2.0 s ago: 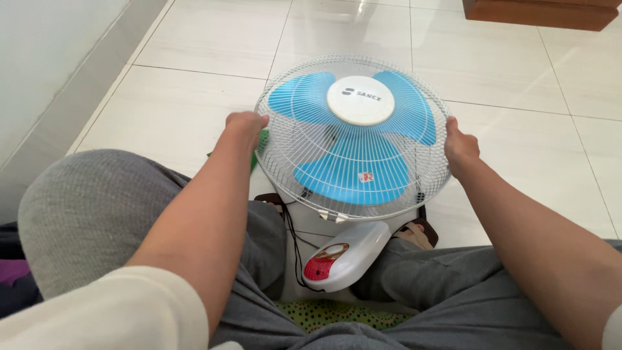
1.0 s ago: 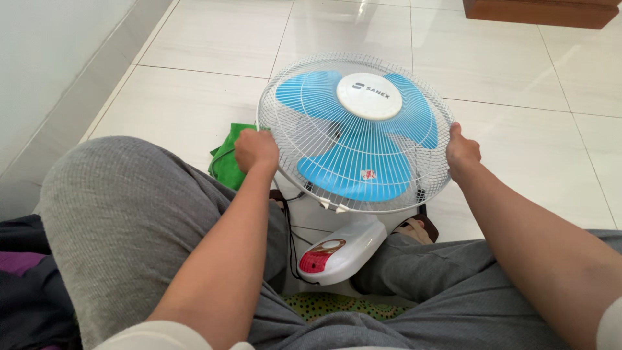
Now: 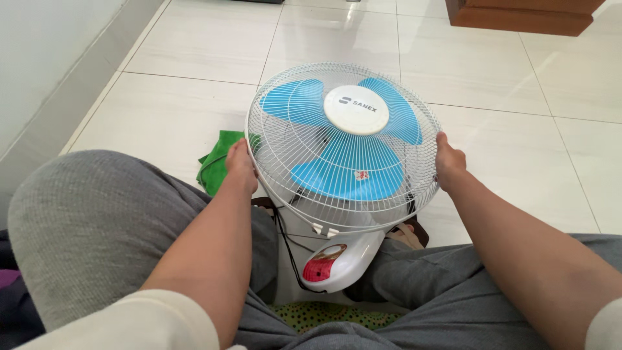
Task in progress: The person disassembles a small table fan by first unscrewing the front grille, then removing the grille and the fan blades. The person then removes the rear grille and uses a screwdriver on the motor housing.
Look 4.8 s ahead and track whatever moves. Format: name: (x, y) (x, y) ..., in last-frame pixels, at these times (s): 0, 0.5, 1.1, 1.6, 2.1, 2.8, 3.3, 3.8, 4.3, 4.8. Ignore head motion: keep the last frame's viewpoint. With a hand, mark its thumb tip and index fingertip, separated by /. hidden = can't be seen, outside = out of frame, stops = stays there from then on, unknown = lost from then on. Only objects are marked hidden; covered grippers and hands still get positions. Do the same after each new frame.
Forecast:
white plastic grille rim ring: (344, 149) (343, 150) (346, 150) (346, 146) (344, 146) (349, 135) (373, 90) (448, 71) (493, 106) (484, 136)
left hand: (243, 140)/(247, 141) (241, 142)/(256, 144) (243, 142)/(249, 148) (244, 130)/(264, 135) (251, 132)/(249, 124) (250, 136)/(246, 126) stops
right hand: (442, 133)/(439, 155) (442, 134)/(436, 152) (449, 148)/(445, 153) (449, 151)/(443, 159) (450, 147)/(442, 158) (467, 128)/(461, 143) (507, 84)/(489, 99) (547, 116)/(545, 118) (531, 156)/(525, 158) (500, 180)/(490, 181)

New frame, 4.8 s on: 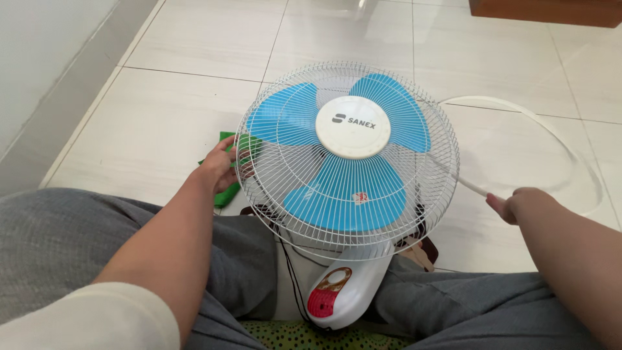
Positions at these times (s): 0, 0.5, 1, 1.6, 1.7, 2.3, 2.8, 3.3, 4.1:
white wire front grille with Sanex badge: (351, 140) (351, 141) (352, 139) (358, 138) (358, 137) (362, 134) (479, 46) (567, 75) (496, 150)
blue three-blade fan propeller: (344, 158) (344, 160) (346, 157) (349, 154) (349, 155) (347, 160) (344, 143) stops
right hand: (524, 196)/(512, 196) (514, 183)/(501, 186) (452, 130)/(450, 153) (468, 126)/(461, 145) (480, 128)/(466, 149) (483, 118)/(491, 153) outside (596, 50)/outside (476, 178)/(477, 179)

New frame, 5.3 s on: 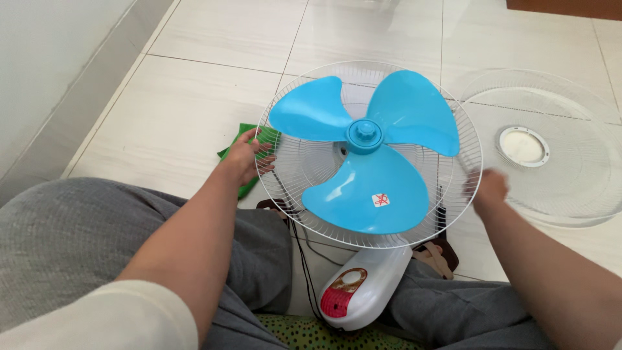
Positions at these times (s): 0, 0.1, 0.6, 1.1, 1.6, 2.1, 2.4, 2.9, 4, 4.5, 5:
white table fan body with rear grille: (365, 280) (364, 278) (366, 281) (369, 285) (365, 293) (353, 302) (344, 306) (345, 301) (339, 300) (344, 295) (344, 295)
blue three-blade fan propeller: (363, 142) (362, 140) (358, 141) (360, 145) (364, 149) (365, 150) (367, 156) (375, 150) stops
blue blade lock nut: (364, 130) (364, 129) (358, 132) (360, 136) (365, 139) (367, 142) (369, 147) (374, 142) hidden hidden (372, 142)
left hand: (256, 140)/(259, 130) (254, 140)/(257, 129) (253, 146)/(256, 135) (261, 152)/(257, 136) (260, 143)/(258, 129) (263, 137)/(260, 121) (260, 130)/(262, 122) (318, 149)/(282, 115) (358, 161)/(344, 147) (365, 160)/(347, 140) (365, 166)/(349, 149)
right hand: (480, 168)/(482, 174) (506, 143)/(501, 151) (348, 131)/(365, 117) (354, 136)/(372, 131) (360, 135)/(380, 137) (363, 137)/(383, 138) (366, 140)/(385, 142) (368, 143)/(384, 132) (362, 144)/(365, 136) (367, 130)/(376, 131) (368, 145)/(377, 129)

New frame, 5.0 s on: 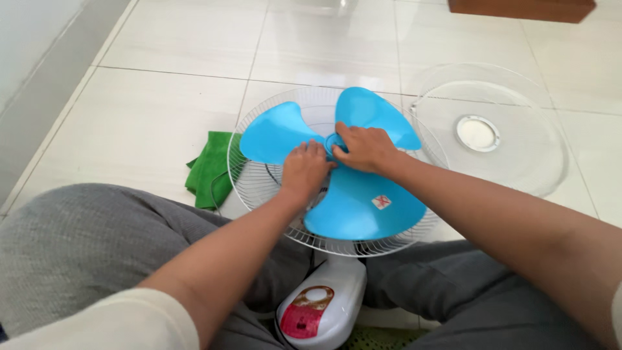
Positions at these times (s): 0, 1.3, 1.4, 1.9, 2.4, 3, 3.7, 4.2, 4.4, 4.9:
blue three-blade fan propeller: (338, 151) (337, 160) (336, 161) (335, 163) (338, 161) (342, 162) stops
blue blade lock nut: (339, 144) (340, 153) (340, 154) (336, 157) (341, 153) (343, 152) stops
left hand: (335, 168)/(318, 153) (346, 180)/(325, 137) stops
right hand: (335, 148)/(343, 132) (337, 160)/(342, 142) (336, 158)/(342, 143) (330, 149)/(353, 143) (344, 161)/(350, 147) (366, 145)/(367, 151) (373, 143)/(368, 152) (371, 140)/(364, 141) (367, 140)/(362, 146) (365, 142)/(357, 135)

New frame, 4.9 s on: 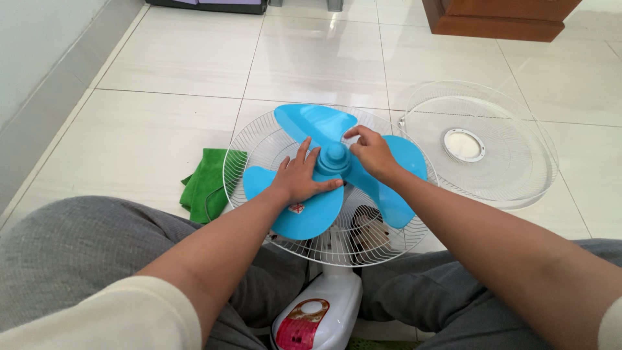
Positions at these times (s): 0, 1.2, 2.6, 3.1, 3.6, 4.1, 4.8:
left hand: (340, 186)/(315, 145) (341, 187)/(322, 143) (342, 187)/(324, 142) stops
right hand: (354, 148)/(346, 141) (339, 153)/(336, 145) (352, 151)/(341, 142) (359, 150)/(352, 151) stops

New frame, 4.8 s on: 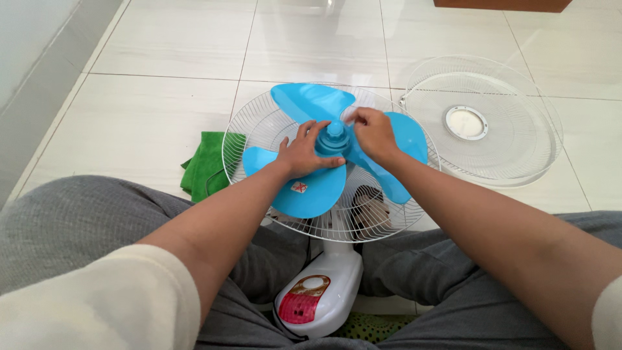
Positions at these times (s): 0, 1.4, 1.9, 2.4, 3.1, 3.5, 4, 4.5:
blue blade lock nut: (335, 132) (335, 133) (334, 133) (336, 132) (333, 133) (327, 147) (325, 146) (362, 109)
right hand: (357, 127)/(347, 124) (356, 130)/(346, 126) (353, 135)/(341, 119) (353, 134)/(346, 125) (354, 133)/(343, 121) (348, 135)/(340, 126) (325, 149)/(331, 140) (378, 101)/(379, 107)

